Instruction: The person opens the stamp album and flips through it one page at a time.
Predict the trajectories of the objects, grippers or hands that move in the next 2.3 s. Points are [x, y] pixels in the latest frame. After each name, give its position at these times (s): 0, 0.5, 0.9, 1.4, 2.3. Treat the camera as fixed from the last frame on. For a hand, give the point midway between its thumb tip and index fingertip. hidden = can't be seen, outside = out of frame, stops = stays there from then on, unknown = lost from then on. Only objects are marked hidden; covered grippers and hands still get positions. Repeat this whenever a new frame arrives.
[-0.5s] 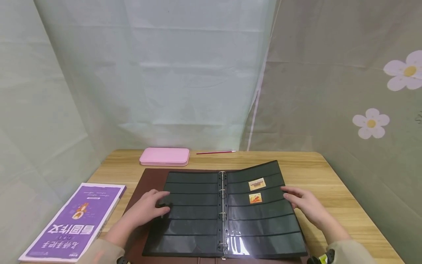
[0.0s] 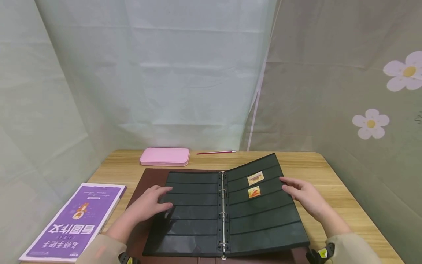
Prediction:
black album page with two stamps: [260, 206] [258, 203] [255, 201] [248, 196] [243, 193]
left hand: [164, 198] [166, 196] [170, 193] [176, 191] [189, 180]
right hand: [275, 182] [269, 178] [262, 172] [251, 165] [240, 160]

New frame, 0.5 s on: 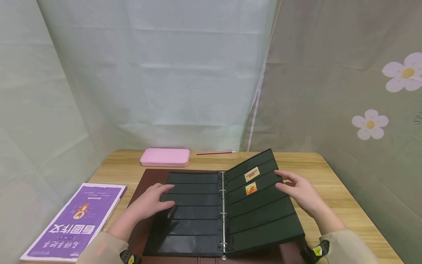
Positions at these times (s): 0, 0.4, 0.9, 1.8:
black album page with two stamps: [258, 203] [255, 201] [248, 196] [243, 193]
left hand: [166, 196] [170, 193] [176, 192] [189, 180]
right hand: [269, 178] [262, 172] [251, 165] [240, 160]

